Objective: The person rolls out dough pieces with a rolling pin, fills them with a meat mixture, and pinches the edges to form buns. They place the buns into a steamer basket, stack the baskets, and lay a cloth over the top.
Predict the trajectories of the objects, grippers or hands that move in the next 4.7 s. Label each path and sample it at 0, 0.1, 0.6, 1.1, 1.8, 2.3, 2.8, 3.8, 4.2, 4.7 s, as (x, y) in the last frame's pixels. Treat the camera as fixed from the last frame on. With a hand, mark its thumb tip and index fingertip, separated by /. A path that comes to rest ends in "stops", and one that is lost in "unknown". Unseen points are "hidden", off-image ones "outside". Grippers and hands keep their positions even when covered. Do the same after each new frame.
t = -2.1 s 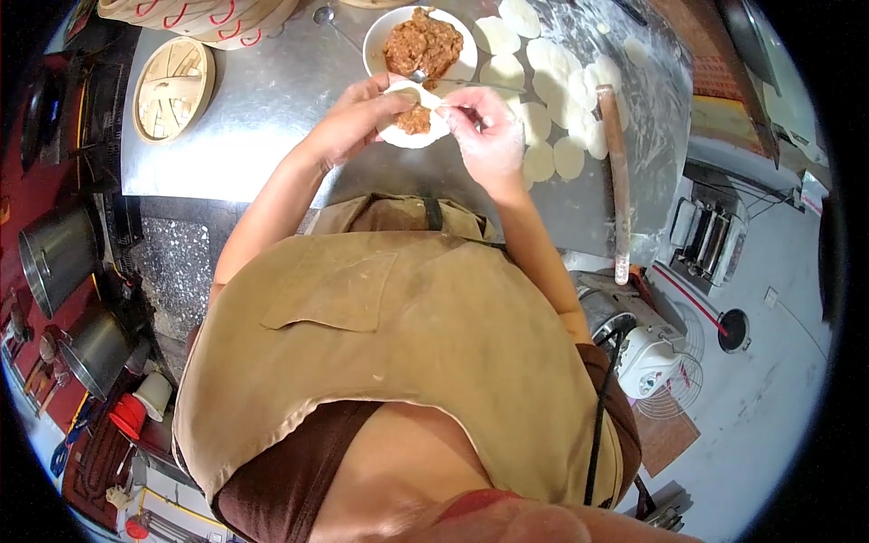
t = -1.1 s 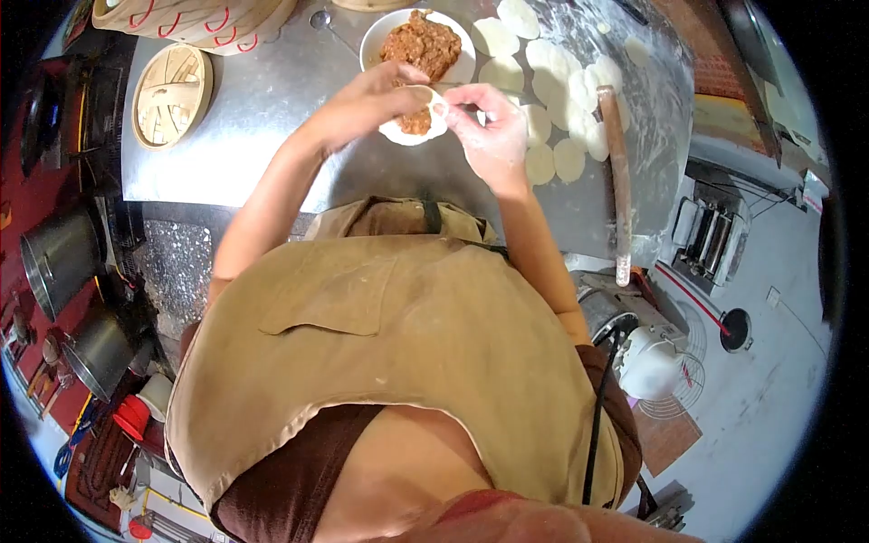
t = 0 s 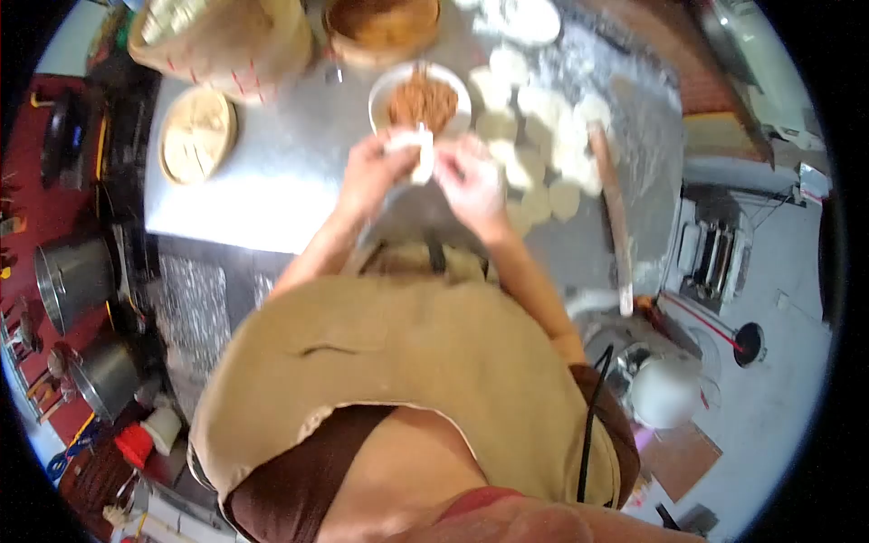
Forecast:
left hand: (416, 150)/(418, 135) (416, 152)/(418, 135) (416, 156)/(422, 150) (389, 139)/(421, 119) (411, 148)/(422, 140) (391, 139)/(410, 122) (400, 147)/(417, 130) (403, 120)/(429, 150) (398, 114)/(431, 148) (398, 113)/(437, 138)
right hand: (440, 161)/(439, 155) (438, 161)/(441, 151) (432, 166)/(436, 159) (435, 163)/(440, 157) (425, 168)/(429, 155) (422, 160)/(430, 153) (421, 154)/(424, 144) (426, 162)/(431, 149) (430, 161)/(431, 154) (441, 165)/(435, 150)

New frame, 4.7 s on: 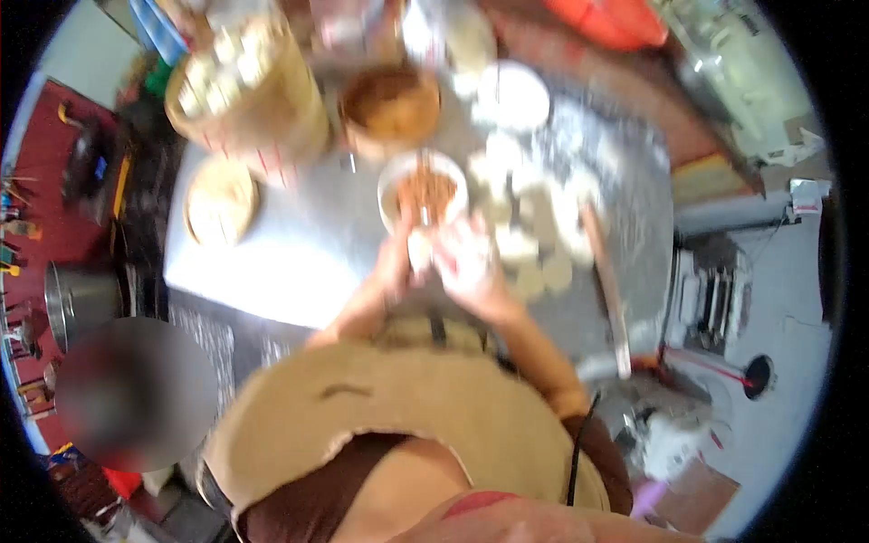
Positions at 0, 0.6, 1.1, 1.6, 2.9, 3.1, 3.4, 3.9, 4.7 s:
meat-filled dough bun: (422, 248) (419, 235) (418, 233) (417, 241) (412, 231) (416, 228) (418, 226) (415, 224) (405, 226)
left hand: (403, 206)/(436, 227) (386, 204)/(424, 218) (399, 187)/(443, 213) (363, 202)/(429, 202) (374, 203)/(414, 208) (381, 204)/(417, 205) (391, 197)/(425, 204) (385, 192)/(422, 198) (392, 186)/(425, 196)
right hand: (439, 253)/(434, 240) (430, 240)/(431, 231) (435, 234)/(433, 220) (433, 244)/(434, 239) (432, 244)/(437, 236) (423, 240)/(434, 236) (433, 243)/(433, 235) (429, 238)/(433, 228) (412, 226)/(409, 219)

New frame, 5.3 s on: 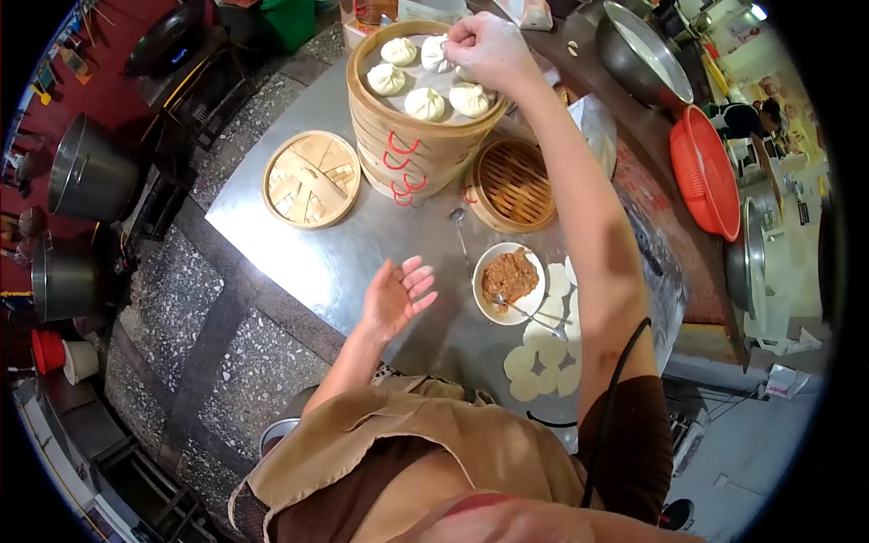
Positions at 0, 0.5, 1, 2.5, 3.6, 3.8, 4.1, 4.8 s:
meat-filled dough bun: (437, 54) (426, 69) (432, 70) (432, 70) hidden hidden hidden hidden
slatted bamboo steamer basket: (513, 185) (513, 185) (513, 185) (566, 159) (439, 57) (435, 55) (429, 55) (436, 52)
left hand: (388, 259)/(417, 261) (364, 250)/(384, 249) (310, 203)/(292, 197) (423, 270)/(424, 256) (314, 62)/(355, 46) (317, 62)/(355, 49) (309, 66)/(338, 50) (399, 208)/(386, 196)
right hand: (445, 48)/(456, 43) (433, 61)/(442, 60) (610, 158)/(607, 152) (566, 223)/(575, 204) (468, 131)/(463, 102) (509, 75)/(542, 57) (537, 74)/(543, 66) (692, 183)/(690, 179)

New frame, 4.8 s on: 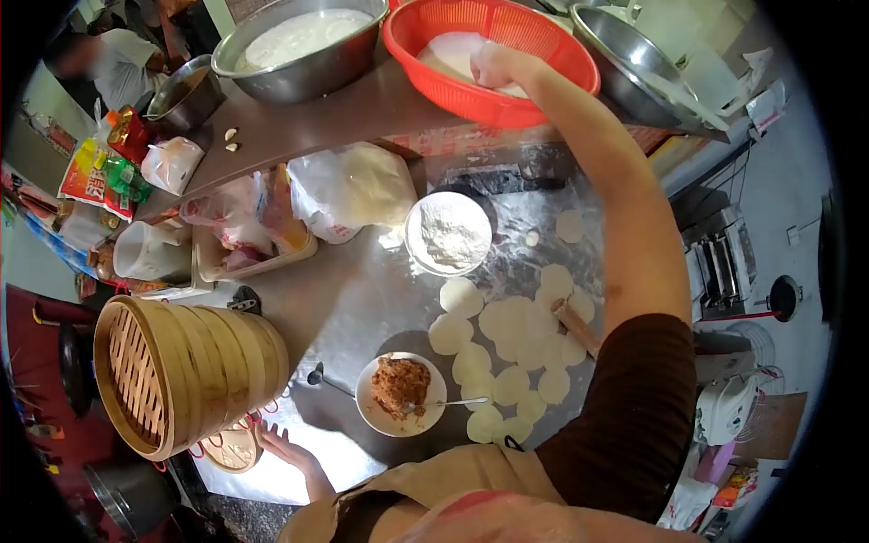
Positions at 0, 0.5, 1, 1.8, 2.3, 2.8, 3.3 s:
round white steamer cloth: (464, 60) (508, 23) (187, 459) (230, 496) (102, 443) (114, 369) (128, 400)
left hand: (263, 435)/(256, 422) (269, 445)/(263, 433) (192, 481)/(150, 450) (207, 505)/(206, 493) (61, 435)/(51, 424) (124, 411)/(121, 405) (130, 445)/(143, 441)
right hand: (486, 81)/(482, 78) (560, 4)/outside (204, 442)/(155, 440) (249, 503)/(226, 468) (61, 425)/(54, 398) (152, 382)/(148, 365) (154, 388)/(156, 382)

